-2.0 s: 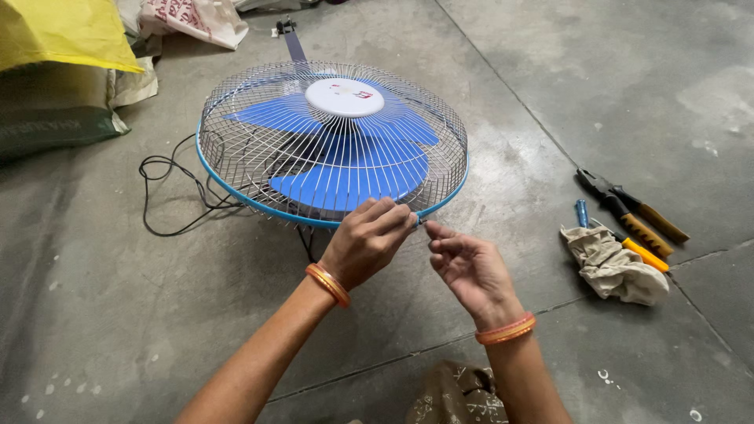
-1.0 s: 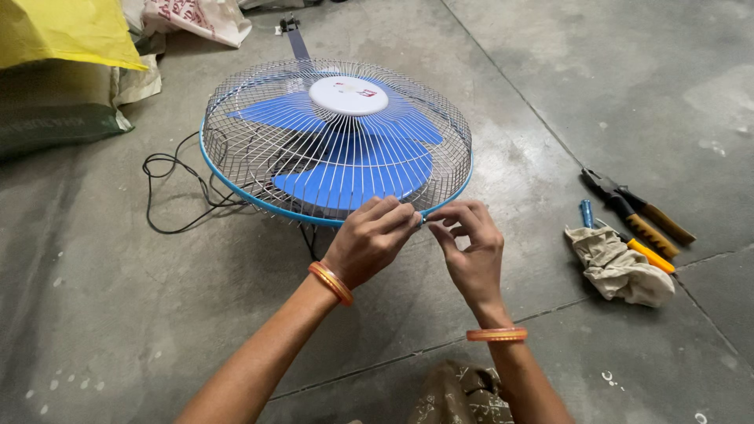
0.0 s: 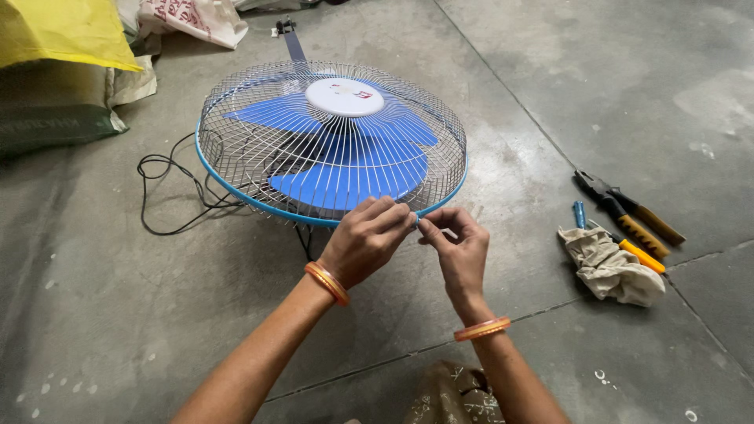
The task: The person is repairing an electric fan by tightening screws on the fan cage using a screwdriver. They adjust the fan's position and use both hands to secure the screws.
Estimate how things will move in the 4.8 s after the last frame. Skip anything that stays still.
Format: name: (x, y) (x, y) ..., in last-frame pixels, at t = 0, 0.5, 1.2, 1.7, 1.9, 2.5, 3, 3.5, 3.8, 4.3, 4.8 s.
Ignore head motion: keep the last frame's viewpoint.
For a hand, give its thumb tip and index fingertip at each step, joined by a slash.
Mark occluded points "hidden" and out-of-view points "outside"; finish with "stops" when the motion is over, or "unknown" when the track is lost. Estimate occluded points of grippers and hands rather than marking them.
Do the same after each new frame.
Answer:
left hand: (410, 225)/(413, 215) (408, 226)/(413, 216) (397, 237)/(407, 217) (378, 226)/(403, 208) (388, 226)/(404, 209) (394, 225)/(398, 218) (400, 224)/(406, 212) (401, 227)/(403, 215) stops

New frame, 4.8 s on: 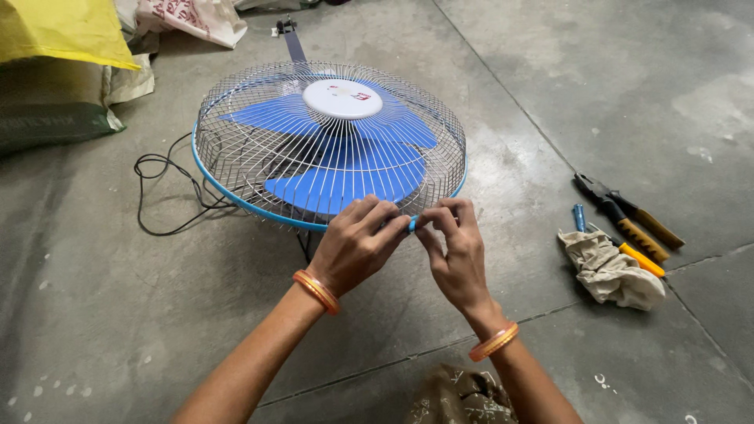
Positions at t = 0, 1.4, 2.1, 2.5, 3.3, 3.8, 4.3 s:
blue electric fan with wire cage: (330, 145) (340, 139) (343, 125) (322, 122) (302, 121) stops
yellow-handled screwdriver: (636, 257) (649, 262) (447, 263) (417, 269) (391, 239) (395, 230) (397, 220)
crumpled beige rag: (609, 272) (662, 311) (599, 301) stops
left hand: (403, 232)/(405, 217) (425, 217)/(441, 213) (445, 203)/(461, 196) (418, 200)/(444, 193) (402, 177)/(397, 140) (403, 170)/(392, 155) (403, 172)/(392, 154)
right hand: (417, 228)/(421, 217) (616, 242)/(624, 242) (458, 241)/(452, 241) (434, 246)/(431, 250) (418, 222)/(409, 223) (423, 215)/(410, 218) (425, 207)/(410, 214)

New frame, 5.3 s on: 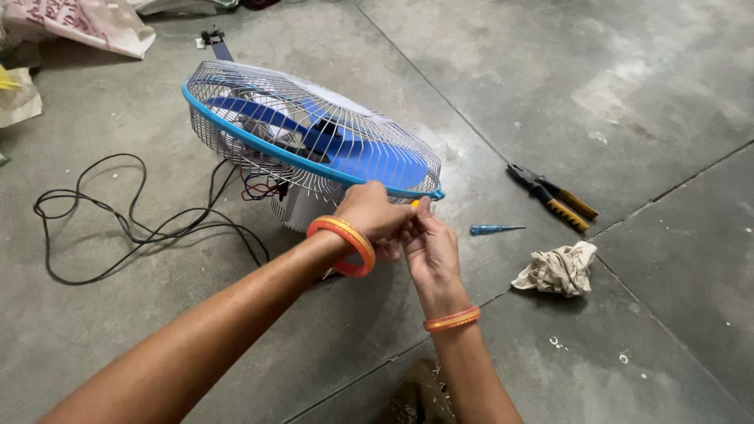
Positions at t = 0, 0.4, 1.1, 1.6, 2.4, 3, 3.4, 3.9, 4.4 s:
left hand: (420, 205)/(399, 227) (412, 203)/(396, 223) (413, 209)/(405, 212) (392, 227)/(389, 221) (413, 225)/(404, 229) (417, 213)/(381, 227) (406, 207)/(387, 214) (404, 223)/(394, 220) (412, 206)/(401, 213)
right hand: (429, 201)/(411, 205) (428, 198)/(409, 211) (427, 208)/(409, 212) (422, 205)/(412, 207) (427, 205)/(408, 206) (424, 206)/(416, 208) (421, 203)/(412, 208) (425, 204)/(416, 207) (446, 209)/(439, 206)

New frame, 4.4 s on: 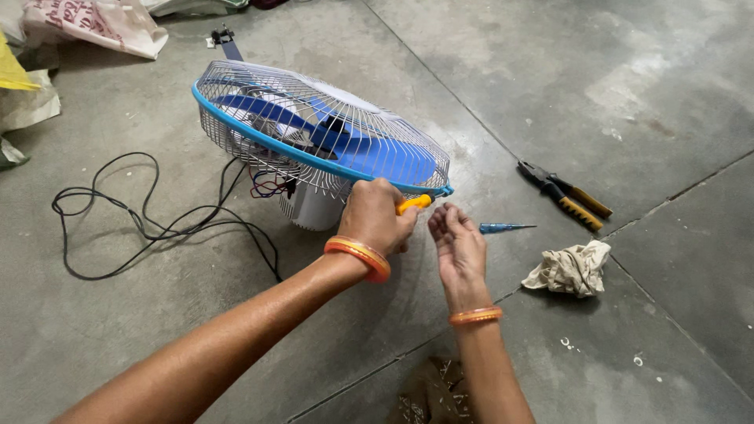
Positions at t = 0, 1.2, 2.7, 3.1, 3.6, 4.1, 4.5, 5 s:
yellow-handled screwdriver: (412, 204) (428, 201) (431, 211) (427, 205) (432, 209) (426, 202) (430, 201) (437, 205)
left hand: (418, 203)/(407, 210) (419, 208)/(415, 209) (435, 214)/(438, 218) (430, 201)/(425, 207) (426, 229)/(426, 224) (425, 208)/(422, 206) (430, 204)/(421, 200) (433, 215)/(430, 216)
right hand: (453, 207)/(447, 204) (453, 198)/(455, 192) stops

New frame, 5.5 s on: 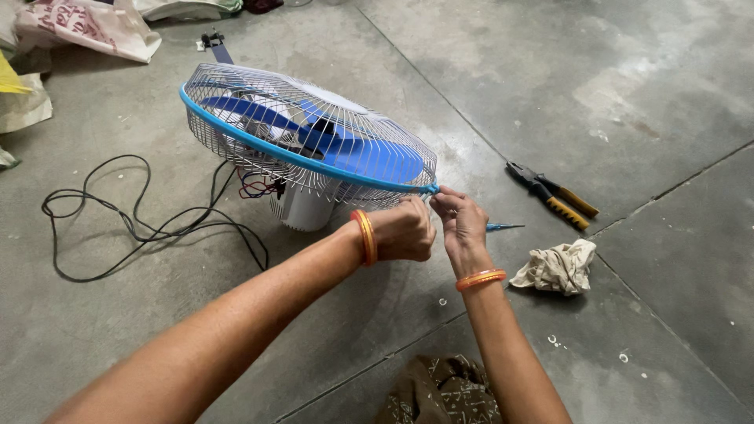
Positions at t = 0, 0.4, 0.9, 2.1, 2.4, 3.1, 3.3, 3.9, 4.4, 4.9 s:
yellow-handled screwdriver: (423, 203) (418, 206) (413, 222) (415, 203) (418, 208) (411, 214) (411, 207) (416, 199) hidden hidden
left hand: (410, 222)/(397, 229) (418, 215)/(407, 207) (417, 211)/(418, 235) (419, 205)/(407, 210) (414, 229)/(413, 232) (418, 220)/(398, 229) (413, 212)/(397, 217) (425, 196)/(411, 209) (434, 198)/(423, 197) (443, 209)/(423, 203)

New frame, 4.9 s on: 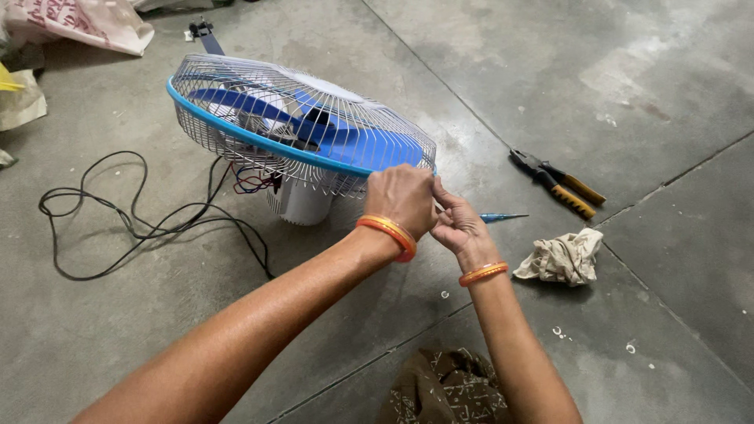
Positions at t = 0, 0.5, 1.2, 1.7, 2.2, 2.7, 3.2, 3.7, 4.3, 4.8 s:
left hand: (441, 202)/(420, 196) (416, 213)/(397, 218) (407, 226)/(399, 216) (417, 192)/(398, 199) (421, 207)/(414, 202) (417, 199)/(392, 201) (413, 202)/(398, 198) (415, 192)/(400, 193) (425, 225)/(397, 217) (416, 198)/(404, 204)
right hand: (437, 181)/(433, 187) (442, 183)/(438, 185) (430, 194)/(415, 201) (427, 187)/(417, 188) (427, 190)/(420, 195) (432, 182)/(425, 183) (426, 188)/(415, 189) (425, 187)/(421, 188) (422, 190)/(418, 190) (426, 182)/(420, 184)

